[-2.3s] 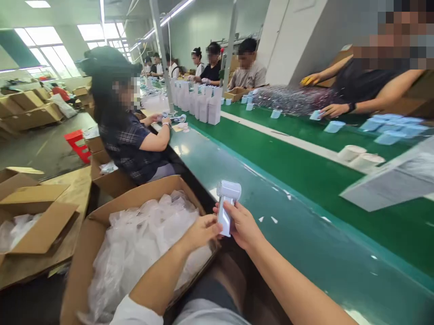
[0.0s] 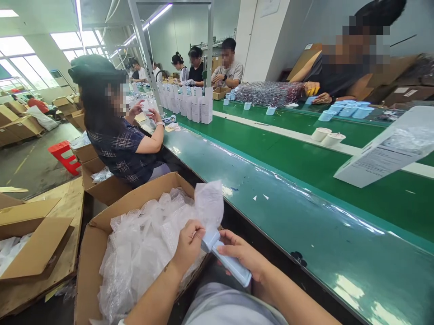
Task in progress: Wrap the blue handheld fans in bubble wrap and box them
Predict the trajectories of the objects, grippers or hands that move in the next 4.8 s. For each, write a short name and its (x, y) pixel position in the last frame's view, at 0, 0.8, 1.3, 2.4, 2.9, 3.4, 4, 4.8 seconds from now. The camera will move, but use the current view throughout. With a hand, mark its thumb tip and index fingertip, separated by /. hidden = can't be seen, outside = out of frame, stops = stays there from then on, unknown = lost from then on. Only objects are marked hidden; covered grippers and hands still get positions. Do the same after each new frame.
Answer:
light blue handheld fan: (225, 255) (233, 255) (229, 245) (335, 236) (348, 234) (363, 232) hidden hidden
bubble wrap pouch: (208, 206) (205, 219) (217, 230) (333, 236) (345, 234) (360, 232) hidden hidden
bubble wrap pouch: hidden hidden hidden hidden hidden (198, 210) (214, 227) (213, 231)
left hand: (200, 228)/(201, 234) (221, 250)/(218, 239) (209, 234)/(213, 233) (274, 258)/(278, 254) (200, 244)/(198, 237) (190, 215)/(194, 213) (178, 210)/(180, 212) (191, 220)/(184, 213)
right hand: (219, 249)/(216, 239) (226, 240)/(232, 243) (230, 234)/(238, 242) (326, 227)/(321, 221) unknown

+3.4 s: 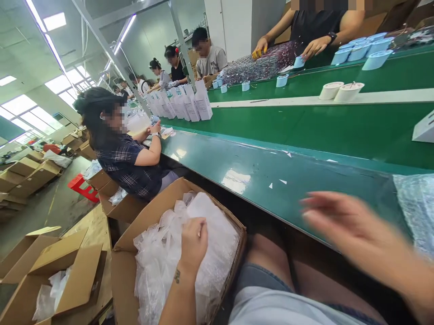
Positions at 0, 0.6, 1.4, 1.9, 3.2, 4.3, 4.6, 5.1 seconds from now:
bubble wrap pouch: (207, 221) (227, 240) (229, 242) (243, 242) (198, 219) (195, 203) (195, 203) hidden
bubble wrap pouch: hidden hidden hidden hidden hidden hidden (177, 196) (193, 224)
left hand: (203, 225)/(207, 222) (189, 223)/(193, 223) (205, 230)/(197, 223) (196, 233)/(195, 237) (172, 213)/(172, 210) (185, 202)/(183, 200) (172, 197)/(175, 195) (162, 213)/(165, 213)
right hand: (282, 228)/(276, 201) (236, 249)/(236, 247) (241, 230)/(244, 228) (256, 224)/(257, 223) (221, 229)/(221, 222) (229, 253)/(223, 254) (213, 230)/(207, 226) (209, 212)/(210, 218)

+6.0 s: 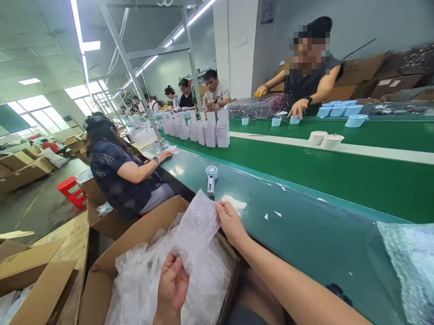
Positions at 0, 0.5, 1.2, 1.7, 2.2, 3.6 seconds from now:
bubble wrap pouch: (195, 230) (184, 237) (207, 242) (230, 267) (239, 260) (238, 247)
light blue handheld fan: (212, 180) (212, 175) (235, 282) (264, 319) (277, 323) hidden
left hand: (182, 256)/(177, 251) (171, 227)/(170, 231) (220, 256)/(220, 260) (248, 295)/(241, 291) (236, 279)/(227, 271) (257, 282)/(247, 270)
right hand: (216, 203)/(213, 206) (206, 182)/(216, 170) (242, 279)/(218, 248) (275, 317)/(235, 271) (282, 312)/(259, 290) unknown

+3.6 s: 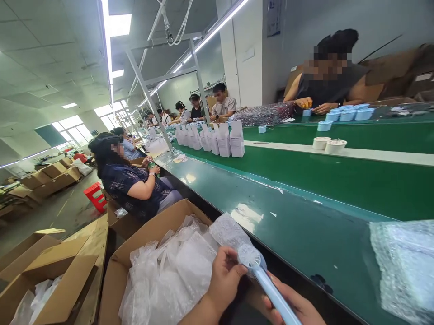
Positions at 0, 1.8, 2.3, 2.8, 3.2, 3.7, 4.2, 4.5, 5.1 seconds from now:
light blue handheld fan: (410, 271) (410, 271) (410, 271) (410, 271) (410, 271) (410, 271) (410, 271) (407, 284) (392, 238)
bubble wrap pouch: (406, 271) (406, 271) (406, 271) (406, 271) (406, 271) (406, 271) (406, 271) (411, 282) (392, 239)
bubble wrap pouch: (231, 237) (271, 225) (260, 194) (253, 174) (421, 98) outside outside outside outside
light blue handheld fan: hidden (263, 220) (259, 193) (255, 174) (424, 101) outside outside hidden hidden
white product box: (237, 140) (237, 140) (247, 138) (291, 130) (424, 152) outside outside outside outside
left hand: (244, 265)/(237, 257) (271, 224)/(266, 213) unknown

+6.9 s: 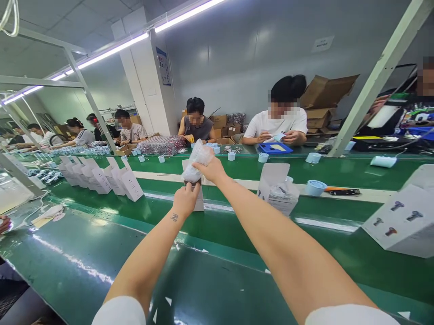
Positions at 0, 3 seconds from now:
white product box: (195, 195) (230, 209)
left hand: (194, 193)/(200, 184) outside

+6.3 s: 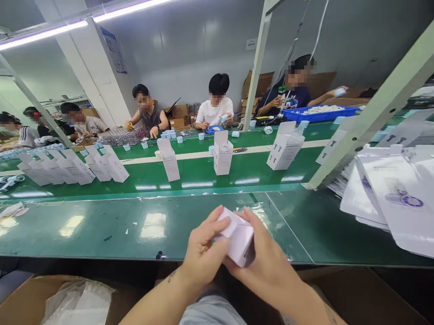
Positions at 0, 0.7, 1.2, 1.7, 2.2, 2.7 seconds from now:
white folding product carton: (235, 237) (242, 265) (246, 277) (238, 276) (236, 236) (234, 223)
left hand: (225, 234)/(226, 221) (241, 257)/(233, 235) (238, 262)/(238, 246) (229, 267)/(220, 229) (221, 219)/(238, 227) (222, 215)/(236, 217)
right hand: (227, 255)/(241, 211) (245, 284)/(232, 236) (248, 291)/(234, 244) (239, 287)/(228, 242) (244, 275)/(231, 259) (258, 252)/(243, 257)

